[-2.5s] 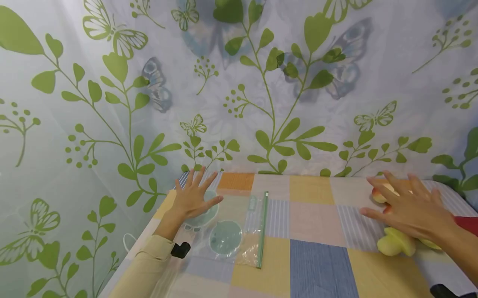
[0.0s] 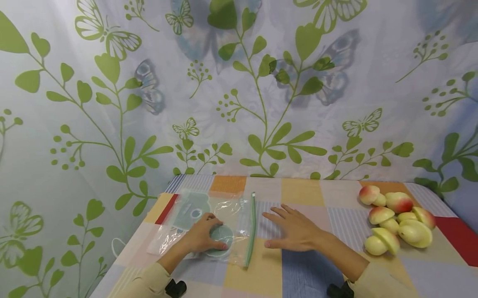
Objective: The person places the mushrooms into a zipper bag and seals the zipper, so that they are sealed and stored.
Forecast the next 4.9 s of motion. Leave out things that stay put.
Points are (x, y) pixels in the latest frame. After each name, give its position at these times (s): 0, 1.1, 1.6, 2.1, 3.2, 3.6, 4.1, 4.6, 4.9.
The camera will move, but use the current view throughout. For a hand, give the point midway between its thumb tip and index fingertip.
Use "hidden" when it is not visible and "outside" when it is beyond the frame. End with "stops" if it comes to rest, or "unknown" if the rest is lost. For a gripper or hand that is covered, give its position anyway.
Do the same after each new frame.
left hand: (229, 237) (224, 238) (222, 236) (219, 231) (223, 223) (223, 226) (229, 226) stops
right hand: (268, 229) (252, 240) stops

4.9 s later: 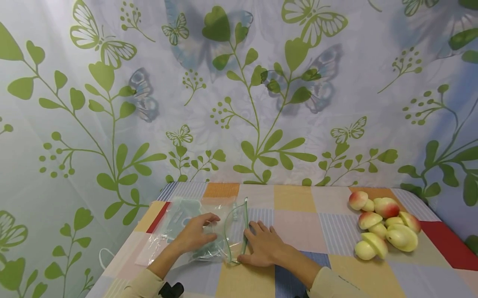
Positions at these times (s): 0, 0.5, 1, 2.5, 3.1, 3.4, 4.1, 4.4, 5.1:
left hand: (221, 229) (226, 225) (226, 227) (226, 232) (231, 223) (232, 219) (226, 223) stops

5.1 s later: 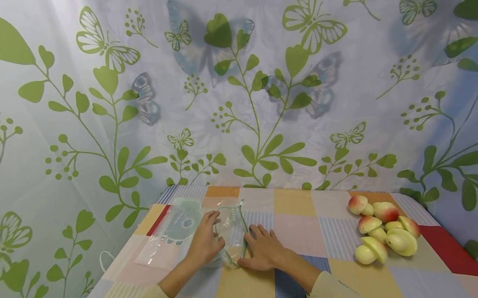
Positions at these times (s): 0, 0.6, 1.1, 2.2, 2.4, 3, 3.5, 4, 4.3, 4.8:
left hand: (224, 226) (225, 237) (228, 245) stops

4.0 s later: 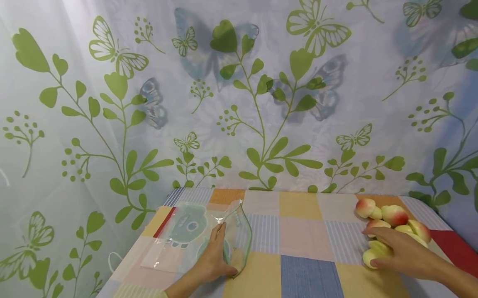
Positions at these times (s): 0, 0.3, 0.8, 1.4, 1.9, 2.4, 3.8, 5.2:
yellow toy mushroom: (377, 254) (377, 254) (377, 252) (368, 244) (354, 238) (336, 230) (260, 220) (237, 226)
right hand: (372, 249) (377, 252) (379, 254) (370, 244) (356, 237) (337, 229) (263, 221) (245, 226)

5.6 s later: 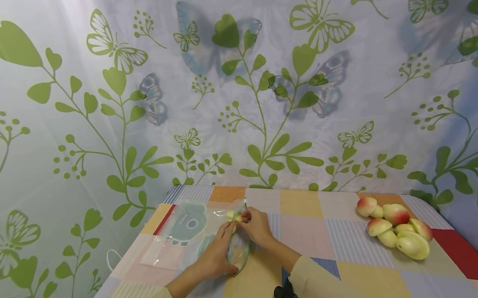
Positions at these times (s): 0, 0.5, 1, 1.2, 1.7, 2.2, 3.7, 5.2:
right hand: (242, 222) (240, 223) (253, 217) (258, 216) (273, 212) (292, 211) (356, 217) (408, 244)

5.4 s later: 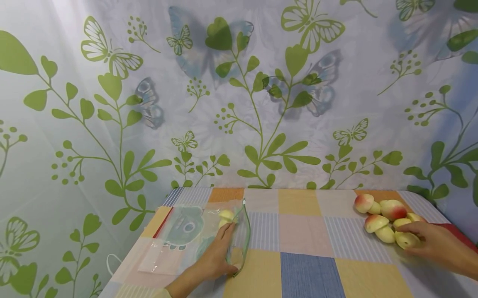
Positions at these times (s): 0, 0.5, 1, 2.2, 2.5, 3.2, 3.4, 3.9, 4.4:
yellow toy mushroom: (408, 241) (410, 240) (408, 232) (368, 217) (357, 216) (332, 213) (326, 212) (304, 213) (281, 216)
right hand: (409, 242) (414, 245) (413, 234) (377, 219) (365, 218) (340, 216) (333, 216) (312, 217) (289, 218)

